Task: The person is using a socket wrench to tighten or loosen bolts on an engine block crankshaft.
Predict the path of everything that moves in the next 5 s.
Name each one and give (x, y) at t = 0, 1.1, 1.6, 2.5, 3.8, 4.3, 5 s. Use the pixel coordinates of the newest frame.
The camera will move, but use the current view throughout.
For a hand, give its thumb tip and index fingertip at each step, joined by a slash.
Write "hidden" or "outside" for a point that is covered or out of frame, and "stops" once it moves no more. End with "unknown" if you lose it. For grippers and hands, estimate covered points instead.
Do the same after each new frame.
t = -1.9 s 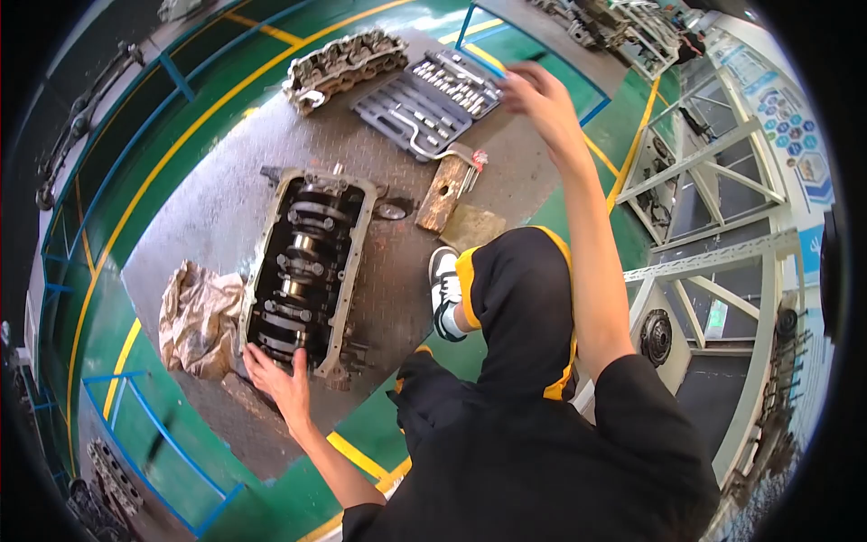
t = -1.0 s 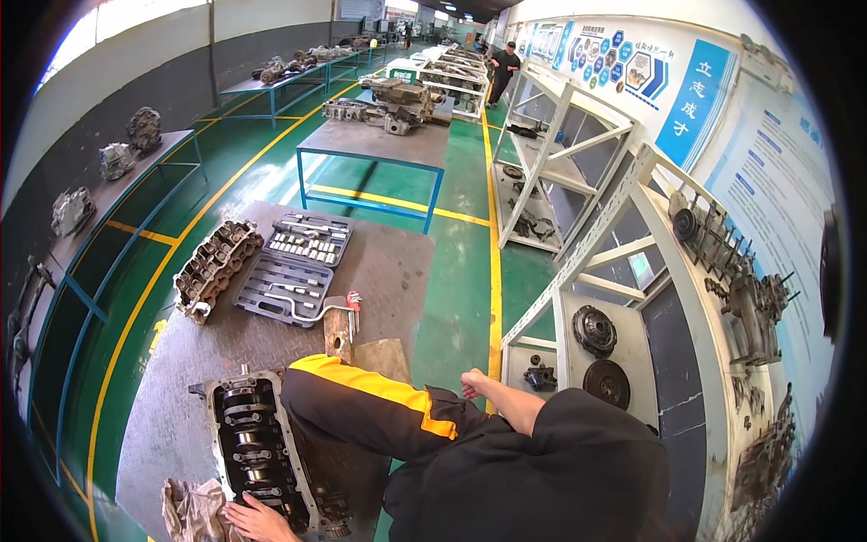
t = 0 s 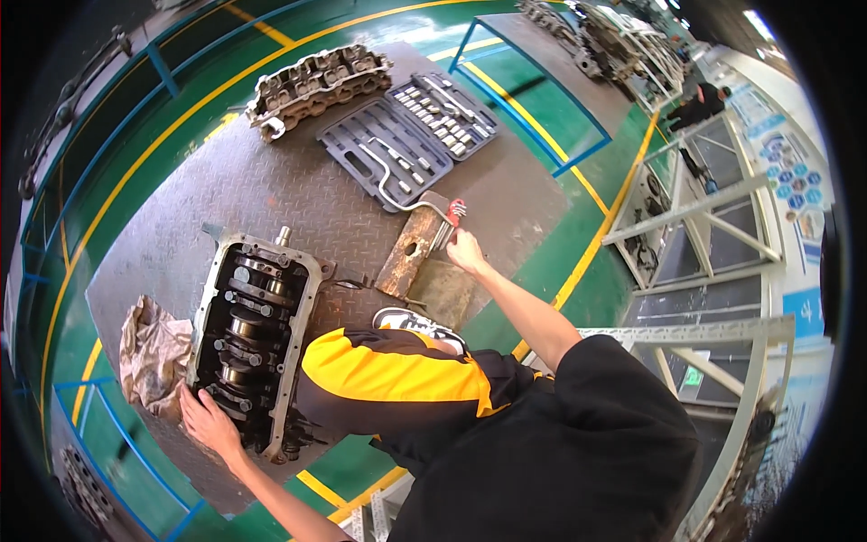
steel speed brace wrench: (404, 206) (396, 145) (390, 154) (374, 203) (361, 227) (328, 319) (269, 412)
deep chrome socket: (424, 164) (424, 164) (425, 161) (376, 148) (401, 133) (315, 148) (254, 304)
left hand: (202, 393)/(183, 386) (418, 208)/(417, 184) (400, 168)/(383, 171) (310, 403)/(374, 353) (303, 488)/(349, 459) (257, 487)/(301, 448) (242, 518)/(275, 496)
right hand: (453, 245)/(456, 238) (452, 186)/(444, 197) (420, 173)/(421, 161) (378, 128)/(374, 148) (403, 115)/(394, 148) (360, 132)/(324, 159) (361, 194)/(352, 205)

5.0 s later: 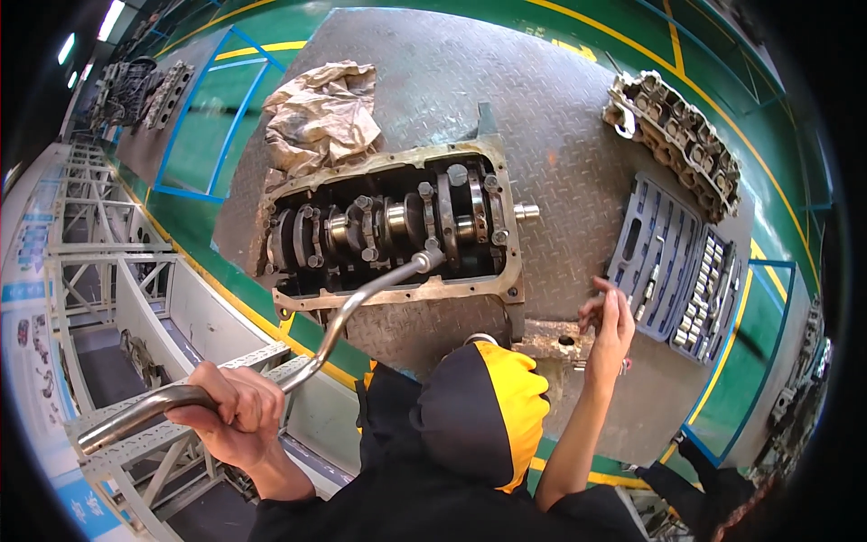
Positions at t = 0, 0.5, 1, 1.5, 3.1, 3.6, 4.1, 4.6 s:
steel speed brace wrench: (305, 369) (320, 368) (239, 295) (186, 235) (201, 299) (197, 223) (200, 247) (203, 269)
deep chrome socket: (432, 253) (455, 253) (379, 292) (251, 303) (253, 315) (271, 309) hidden hidden
left hand: (168, 415)/(220, 413) (191, 424)/(246, 408) (200, 128)/(225, 230) (177, 236)/(217, 276) (320, 149)/(337, 157) (249, 136)/(281, 172) (464, 212)/(441, 244) (290, 310)/(302, 327)
right hand: (616, 294)/(598, 284) (636, 316)/(620, 308) (680, 336)/(661, 309) unknown

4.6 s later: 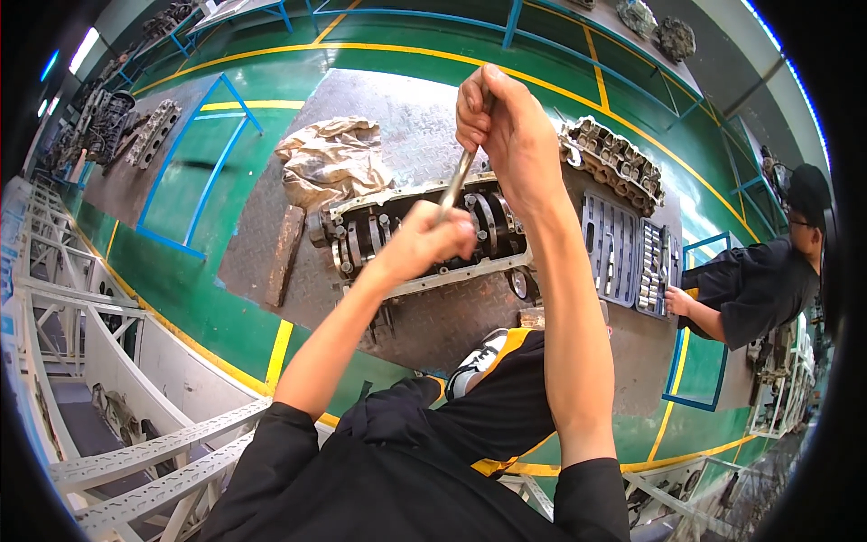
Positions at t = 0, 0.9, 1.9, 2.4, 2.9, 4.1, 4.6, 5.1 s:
steel speed brace wrench: (457, 183) hidden (427, 171) (471, 203) (480, 184) hidden (418, 195) hidden
left hand: (468, 231)/(462, 252) (523, 161)/(526, 159) (407, 191)/(415, 186) (482, 239)/(487, 238) (514, 222)/(512, 225) (492, 219)/(493, 232) (408, 206)/(415, 216) (420, 139)/(421, 146)
right hand: (493, 72)/(484, 113) (424, 107)/(414, 125) (500, 79)/(489, 119) (460, 83)/(460, 123) (473, 72)/(461, 115) (425, 101)/(420, 144) (467, 103)/(458, 143) (446, 101)/(440, 140)

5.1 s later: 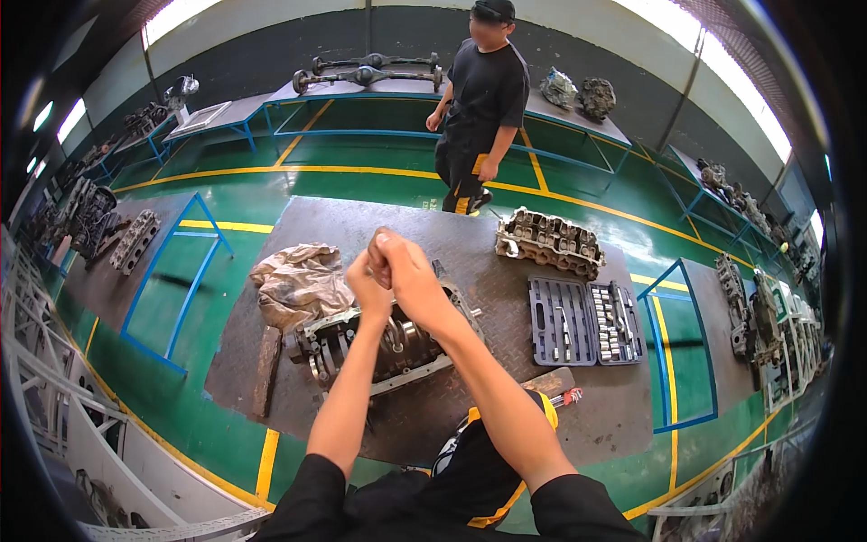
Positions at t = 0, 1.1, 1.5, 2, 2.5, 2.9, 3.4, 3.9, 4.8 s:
steel speed brace wrench: hidden (397, 327) (392, 305) (376, 309) (352, 302) (334, 297) (277, 421) (318, 452) hidden
deep chrome socket: hidden (387, 344) (393, 341) (400, 338) (406, 336) (412, 315) (402, 409) (497, 399) (582, 381)
left hand: (372, 263)/(374, 269) (460, 288)/(461, 292) (396, 322)/(406, 327) (378, 334)/(390, 334) (368, 322)/(367, 327) (341, 299)/(333, 308) (242, 406)/(235, 407) (358, 461)/(343, 459) (192, 449)/(202, 465)
right hand: (381, 238)/(380, 266) (383, 238)/(389, 266) (399, 226)/(401, 258) (399, 221)/(380, 248) (425, 230)/(420, 239) (435, 242)/(434, 249) (382, 415)/(398, 420) (400, 468)/(425, 466) (579, 379)/(578, 377)

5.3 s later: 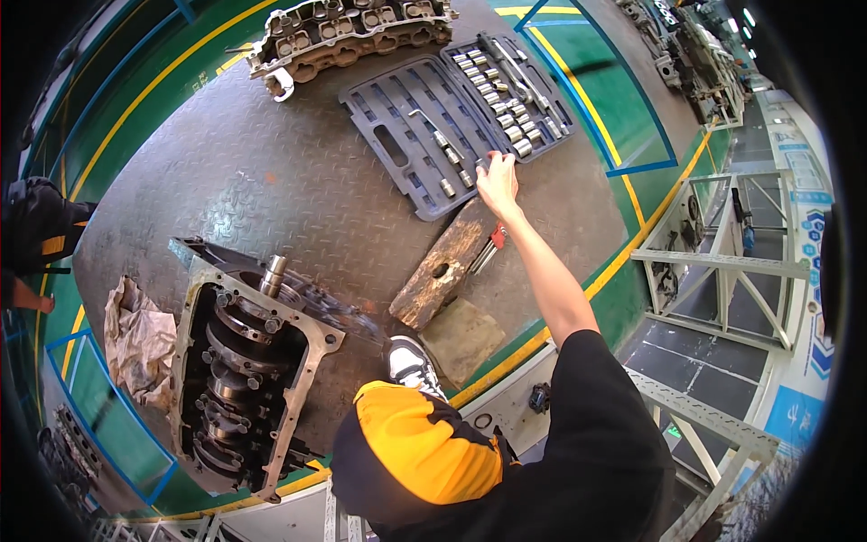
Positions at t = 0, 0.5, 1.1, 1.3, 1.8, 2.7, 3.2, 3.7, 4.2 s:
steel speed brace wrench: hidden hidden outside outside outside outside outside outside (424, 541)
deep chrome socket: (484, 161) hidden hidden hidden hidden (470, 159) (291, 275) (277, 312) (279, 320)
chrome socket: (466, 178) (473, 173) (332, 338) (249, 338) (273, 317) (459, 168) hidden hidden hidden
left hand: outside outside/(270, 540) outside outside outside outside/(369, 540) outside outside outside/(442, 538)
right hand: (482, 169)/(492, 158) (473, 179)/(479, 169) (365, 322)/(341, 296) (279, 327)/(254, 318) (289, 310)/(268, 304) (478, 169)/(478, 157) (306, 290)/(283, 260) (292, 313)/(265, 302) (297, 314)/(264, 315)

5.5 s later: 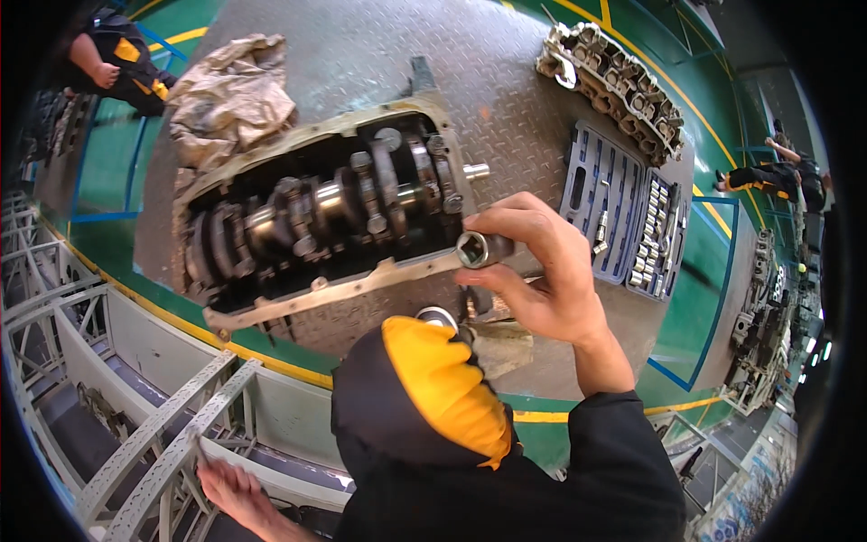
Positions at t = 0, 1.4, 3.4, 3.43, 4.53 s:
steel speed brace wrench: (202, 451) (209, 484) hidden hidden outside
deep chrome socket: (484, 249) (417, 510) hidden hidden hidden
left hand: (200, 471)/(219, 470) outside/(286, 528) (67, 311)/(49, 274) (45, 253)/(37, 214) outside
right hand: (469, 280)/(477, 229) (394, 504)/(402, 497) unknown

